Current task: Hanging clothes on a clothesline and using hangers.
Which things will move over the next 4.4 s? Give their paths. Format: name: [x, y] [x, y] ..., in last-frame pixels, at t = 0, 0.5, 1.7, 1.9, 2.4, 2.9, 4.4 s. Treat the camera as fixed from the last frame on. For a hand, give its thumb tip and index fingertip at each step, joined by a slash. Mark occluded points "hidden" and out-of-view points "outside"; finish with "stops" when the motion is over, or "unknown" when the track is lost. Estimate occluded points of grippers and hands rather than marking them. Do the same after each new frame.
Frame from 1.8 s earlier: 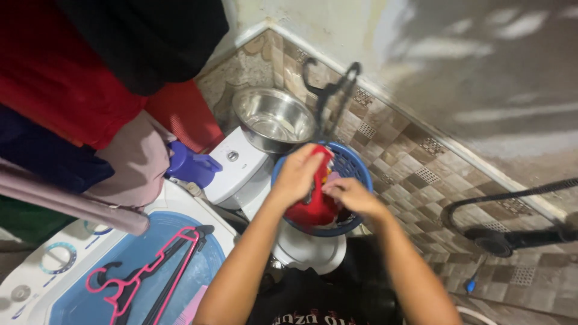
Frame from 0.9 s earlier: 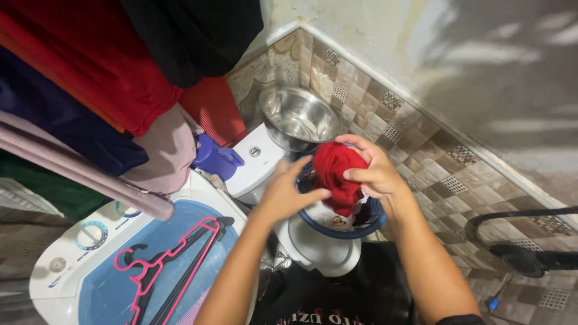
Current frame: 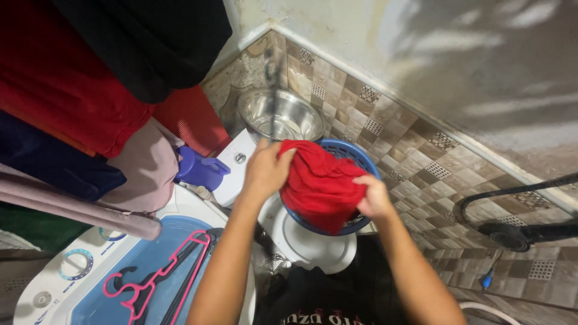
red underwear: [322, 185] [347, 190] [314, 206] [311, 194] [332, 188] [331, 173] [316, 195]
black plastic hanger: [274, 90] [325, 139] [292, 85] [257, 93] [293, 119] [244, 110] [288, 84]
left hand: [293, 150]/[291, 143] [333, 204]/[327, 173] [312, 170]/[306, 175] [277, 166]/[270, 171] [314, 183]/[306, 159] [269, 150]/[266, 143] [301, 148]/[298, 154]
right hand: [356, 179]/[343, 170] [362, 150]/[343, 144] [307, 197]/[309, 187] [333, 186]/[334, 191] [326, 178]/[319, 157] [380, 147]/[380, 136] [328, 189]/[322, 189]

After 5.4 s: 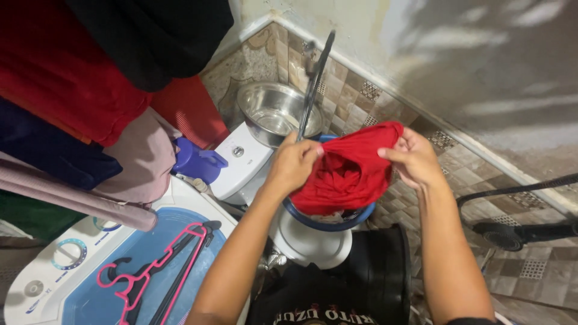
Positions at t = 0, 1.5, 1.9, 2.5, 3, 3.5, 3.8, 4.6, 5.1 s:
red underwear: [348, 172] [344, 170] [334, 179] [331, 186] [337, 180] [311, 204] [326, 184] [343, 172] [326, 179]
black plastic hanger: [314, 86] [315, 126] [322, 102] [338, 110] [290, 109] [335, 117] [290, 121] [299, 190] [301, 162]
left hand: [319, 151]/[315, 147] [344, 186]/[328, 173] [334, 164]/[337, 163] [331, 177]/[328, 178] [302, 167]/[298, 170] [338, 172]/[335, 178] [289, 174]/[291, 162] [260, 225]/[268, 205] [268, 192]/[267, 173]
right hand: [381, 152]/[381, 130] [366, 135]/[362, 131] [367, 155]/[372, 145] [330, 166]/[324, 169] [408, 138]/[405, 135] [326, 182]/[327, 168] [361, 153]/[355, 135] [375, 126]/[370, 119] [354, 155]/[350, 147]

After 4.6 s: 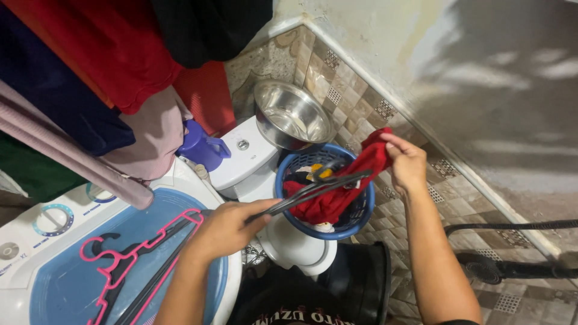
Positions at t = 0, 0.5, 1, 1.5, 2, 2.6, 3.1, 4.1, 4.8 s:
red underwear: [348, 182] [334, 186] [343, 177] [361, 202] [338, 188] [338, 184] [327, 190] [304, 205] [308, 180]
black plastic hanger: [312, 192] [317, 165] [362, 81] [420, 87] [455, 96] [436, 102] [383, 123] [375, 137] [351, 154]
left hand: [267, 221]/[278, 202] [286, 189]/[290, 170] [332, 202]/[337, 194] [331, 213]/[326, 218] [282, 169]/[288, 150] [293, 143]/[299, 143] [313, 139]/[320, 141] [275, 181]/[273, 169] [329, 170]/[342, 177]
right hand: [387, 144]/[383, 136] [365, 168]/[362, 159] [380, 150]/[379, 141] [407, 155]/[411, 149] [435, 157]/[438, 153] [426, 160]/[430, 156] [387, 175]/[386, 173] [356, 191]/[358, 180] [340, 193]/[340, 179]

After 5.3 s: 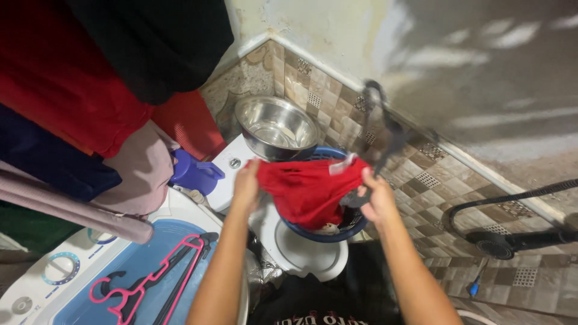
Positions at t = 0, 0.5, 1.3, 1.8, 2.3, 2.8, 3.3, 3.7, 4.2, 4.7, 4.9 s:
red underwear: [309, 188] [324, 192] [311, 190] [306, 191] [330, 189] [336, 181] [323, 189] [313, 184] [336, 190] [328, 186] [317, 182]
black plastic hanger: [384, 135] [361, 106] [354, 162] [338, 155] [381, 139] [373, 123] [391, 147] [347, 147] [395, 130] [360, 130] [342, 181]
left hand: [257, 160]/[269, 168] [323, 199]/[323, 185] [299, 136]/[299, 137] [287, 137]/[288, 135] [317, 203]/[317, 196] [328, 199]/[322, 183] [328, 148]/[327, 153] [311, 135]/[312, 144] [305, 195]/[304, 188] [330, 160]/[327, 156] [316, 138]/[312, 131]
right hand: [360, 169]/[356, 174] [354, 157]/[339, 151] [345, 213]/[341, 186] [324, 207]/[323, 192] [356, 168]/[349, 166] [370, 153]/[348, 152] [351, 186]/[362, 183] [331, 189]/[330, 186] [372, 164]/[373, 163] [341, 189]/[354, 171] [333, 209]/[343, 198]

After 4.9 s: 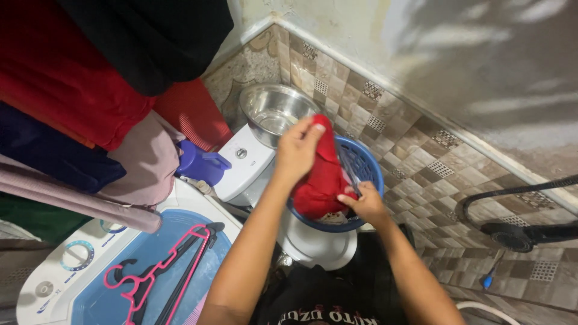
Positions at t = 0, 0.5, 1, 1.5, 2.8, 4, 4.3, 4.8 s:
red underwear: [322, 173] [318, 179] [352, 188] [333, 167] [345, 177] [343, 183] [341, 184] [318, 181]
black plastic hanger: [349, 172] [373, 209] [412, 129] hidden [376, 112] [378, 132] [383, 133] [361, 141]
left hand: [320, 128]/[316, 121] [301, 117]/[303, 110] [362, 204]/[355, 189] [337, 128]/[340, 131] [340, 182]/[328, 154] [338, 204]/[333, 189] [328, 191]/[327, 184] [309, 154]/[319, 147]
right hand: [339, 199]/[349, 189] [361, 221]/[360, 215] [374, 169]/[377, 157] [338, 187]/[356, 168] [380, 149]/[367, 150] [374, 150]/[364, 154] [376, 152]/[371, 155] [339, 193]/[340, 186]

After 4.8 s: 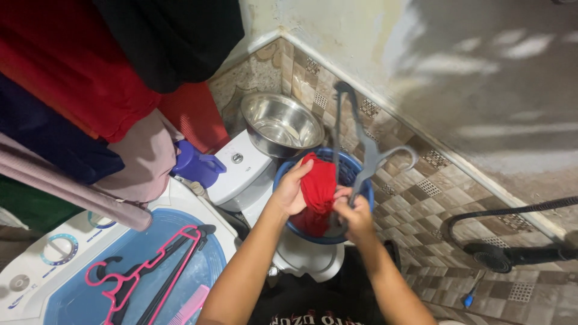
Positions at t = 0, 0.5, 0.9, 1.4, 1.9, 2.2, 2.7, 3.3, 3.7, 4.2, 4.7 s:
red underwear: [317, 190] [321, 193] [322, 194] [324, 203] [352, 198] [353, 200] [331, 196] [308, 187] [303, 189] [292, 183] [302, 188]
black plastic hanger: [359, 153] [400, 144] [371, 126] [379, 128] [482, 114] [460, 115] [439, 124] [383, 124] [340, 139] [325, 155] [348, 183]
left hand: [310, 162]/[320, 157] [301, 167]/[309, 165] [313, 175]/[318, 169] [327, 187]/[339, 175] [307, 206]/[310, 199] [333, 215]/[332, 204] [274, 169]/[274, 165] [303, 161]/[316, 134] [296, 164]/[301, 133] [275, 156]/[278, 131] [310, 164]/[317, 142]
right hand: [336, 203]/[337, 196] [368, 191]/[368, 186] [361, 187]/[360, 181] [348, 173]/[352, 172] [411, 169]/[413, 165] [400, 174]/[401, 171] [400, 174]/[405, 172] [342, 171]/[346, 155] [310, 173]/[310, 164] [330, 168]/[330, 162] [314, 174]/[314, 167]

